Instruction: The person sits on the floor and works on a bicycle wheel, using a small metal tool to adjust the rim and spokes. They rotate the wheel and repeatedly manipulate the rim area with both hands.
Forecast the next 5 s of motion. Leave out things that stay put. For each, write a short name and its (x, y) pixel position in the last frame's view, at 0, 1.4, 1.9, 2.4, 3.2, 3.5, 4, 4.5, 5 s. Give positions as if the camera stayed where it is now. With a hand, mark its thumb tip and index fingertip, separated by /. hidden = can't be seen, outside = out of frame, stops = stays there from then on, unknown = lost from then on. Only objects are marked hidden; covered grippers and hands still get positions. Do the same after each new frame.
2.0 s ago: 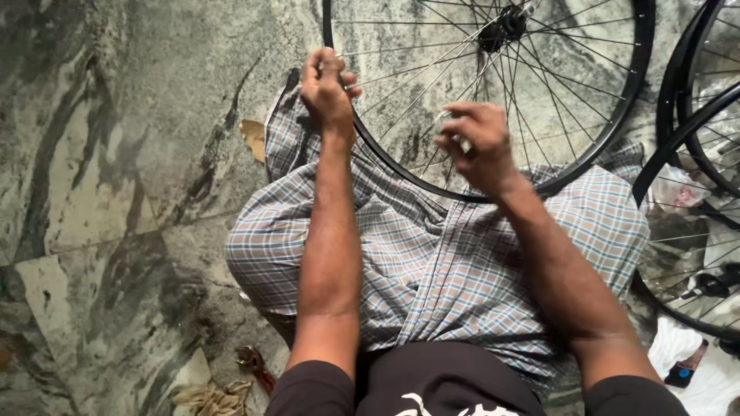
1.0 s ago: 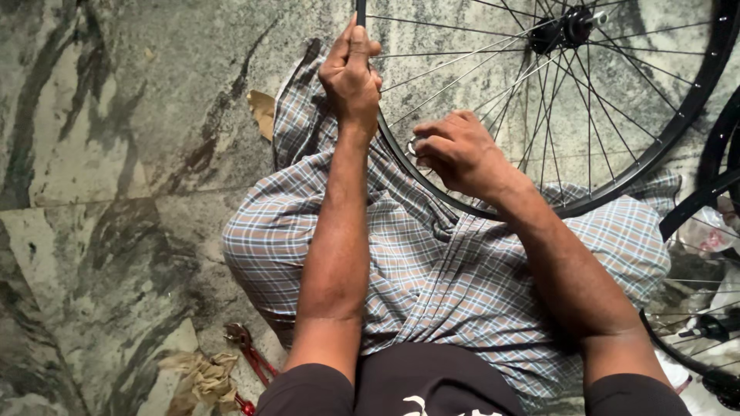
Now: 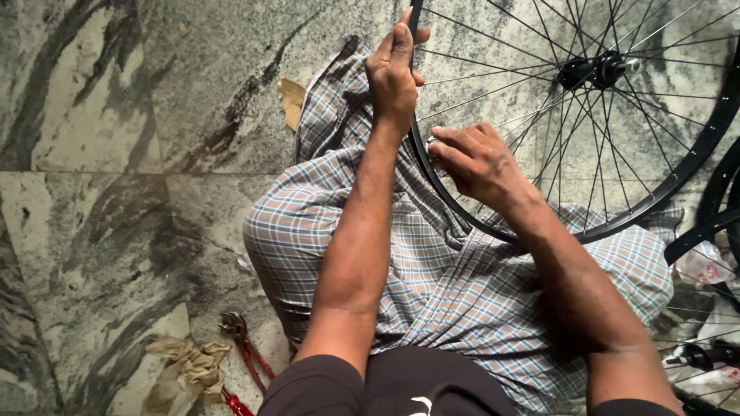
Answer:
small round metal spoke wrench: (434, 147) (424, 79) (430, 115) (433, 136) (434, 134) (434, 135) (427, 73) (426, 72) (431, 79)
left hand: (399, 29)/(411, 10) (389, 33)/(408, 26) (404, 32)/(414, 44) (404, 29)/(411, 35) (402, 28)/(411, 36) (404, 26)/(412, 36) (397, 29)/(412, 32) (403, 28)/(415, 37) (408, 30)/(415, 38)
right hand: (436, 161)/(432, 147) (426, 88)/(425, 78) (427, 119)/(431, 105) (432, 143)/(431, 129) (433, 141)/(432, 128) (436, 154)/(436, 141) (437, 73)/(436, 73) (426, 76)/(431, 70) (429, 91)/(431, 56)

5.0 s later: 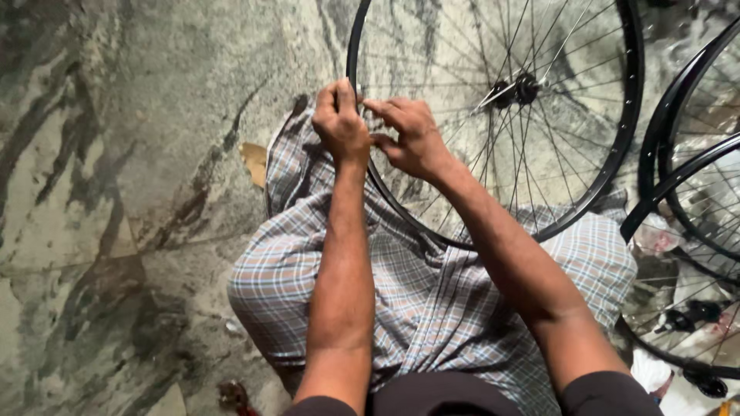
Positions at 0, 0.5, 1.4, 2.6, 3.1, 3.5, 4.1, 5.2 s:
black spoked bicycle wheel: (510, 91) (514, 85) (514, 83) (513, 81) (517, 85) (515, 86) (513, 79) (516, 70)
small round metal spoke wrench: (371, 119) (364, 113) (369, 108) (370, 109) (371, 119) (370, 110) (404, 80) (392, 152)
right hand: (372, 130)/(367, 100) (363, 97)/(371, 111) (362, 104)/(369, 112) (366, 116)/(370, 102) (367, 122)/(365, 111) (369, 114)/(370, 99) (405, 72)/(404, 63) (403, 153)/(401, 154)

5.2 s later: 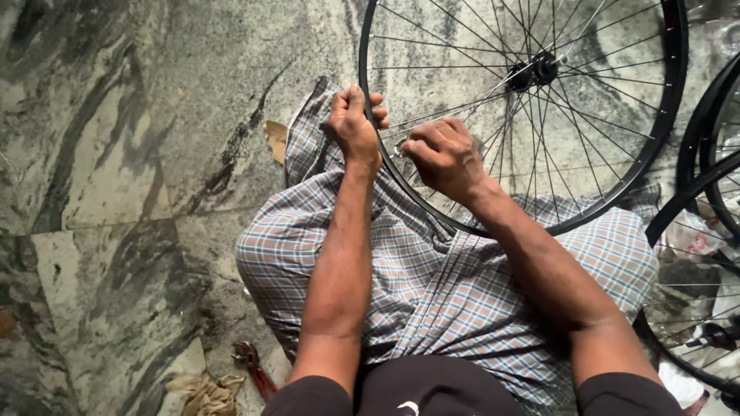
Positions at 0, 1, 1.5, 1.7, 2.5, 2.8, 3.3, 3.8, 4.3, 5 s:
small round metal spoke wrench: (401, 148) (407, 155) (408, 161) (400, 148) (392, 103) stops
left hand: (352, 88)/(363, 93) (370, 113)/(367, 98) (364, 112)/(366, 105) (363, 134)/(364, 127) (363, 100)/(379, 103) (365, 98)/(382, 102) (363, 100)/(374, 95) (364, 102)/(377, 95) (377, 105)/(378, 92) (375, 105)/(376, 93)
right hand: (411, 150)/(409, 150) (405, 162)/(404, 160) (410, 166)/(394, 136) (405, 153)/(395, 137) (389, 108)/(383, 88) (390, 91)/(391, 80) (382, 101)/(382, 90) (393, 100)/(395, 98) (394, 88)/(393, 85) (400, 112)/(395, 97)

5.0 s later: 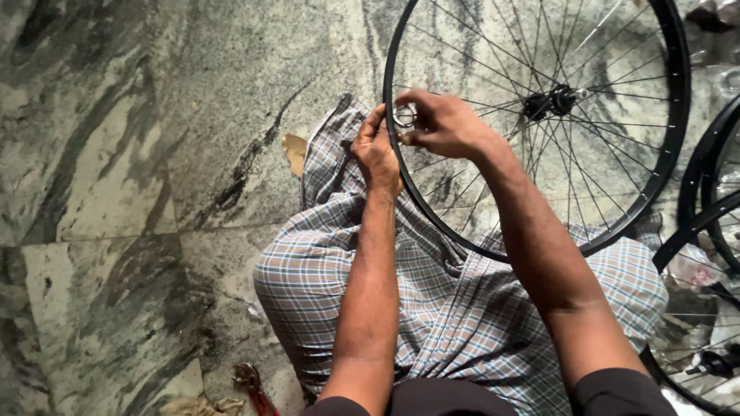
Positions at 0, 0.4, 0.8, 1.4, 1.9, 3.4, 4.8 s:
black spoked bicycle wheel: (547, 103) (548, 102) (549, 107) (547, 107) (557, 104) (563, 111) (564, 109)
small round metal spoke wrench: (405, 117) (405, 113) (406, 116) (406, 118) (410, 120) (409, 131) (408, 130)
left hand: (387, 120)/(388, 108) (386, 119)/(386, 107) (388, 121)/(390, 110) (386, 120)/(387, 108) (390, 119)/(393, 107) (394, 137)/(397, 126) (398, 138)/(398, 125)
right hand: (411, 129)/(406, 114) (405, 120)/(403, 97) (401, 104)/(404, 103) (405, 121)/(403, 101) (407, 111)/(410, 104) (417, 141)/(410, 123) (404, 138)/(407, 123)

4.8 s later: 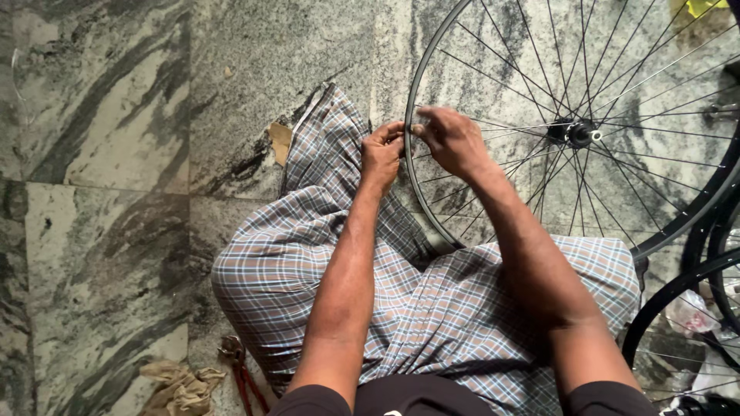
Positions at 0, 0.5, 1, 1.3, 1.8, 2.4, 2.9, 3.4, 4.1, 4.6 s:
black spoked bicycle wheel: (571, 133) (570, 134) (571, 137) (571, 137) (571, 135) (563, 130) (564, 125) (556, 125) (564, 126) (562, 126)
small round metal spoke wrench: (419, 128) (420, 132) (422, 131) (422, 130) (420, 139) (462, 103) (447, 167) (425, 144) (420, 120) (419, 125)
left hand: (408, 137)/(410, 125) (404, 137)/(408, 124) (406, 137)/(409, 125) (406, 138)/(410, 125) (407, 136)/(411, 127) (402, 129)/(408, 124) (395, 137)/(399, 130) (409, 119)/(404, 148) (404, 122)/(414, 138) (404, 119)/(413, 125)
right hand: (414, 136)/(419, 122) (416, 138)/(418, 125) (416, 142)/(421, 127) (418, 126)/(424, 121) (420, 144)/(415, 137) (462, 101)/(462, 87) (451, 169)/(454, 167) (426, 150)/(426, 151) (423, 111)/(429, 119) (419, 134)/(421, 115)

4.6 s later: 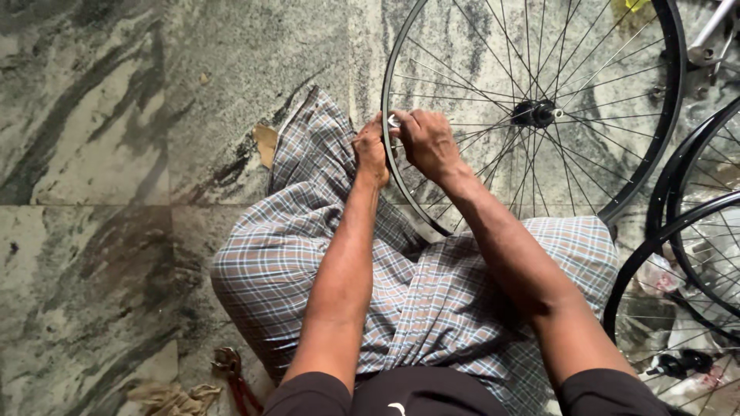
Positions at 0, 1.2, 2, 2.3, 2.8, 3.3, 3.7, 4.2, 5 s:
left hand: (379, 117)/(388, 123) (382, 117)/(395, 118) (382, 118)/(399, 124) (381, 115)/(395, 125) (379, 114)/(389, 137) (378, 113)/(394, 134) (382, 118)/(400, 130) (383, 114)/(398, 134) (384, 116)/(397, 138)
right hand: (395, 131)/(396, 113) (400, 133)/(396, 118) (399, 115)/(408, 127) (399, 138)/(400, 127) (400, 134)/(403, 127) (399, 119)/(408, 124) (401, 123)/(406, 112) (403, 116)/(408, 118) (405, 132)/(408, 118)

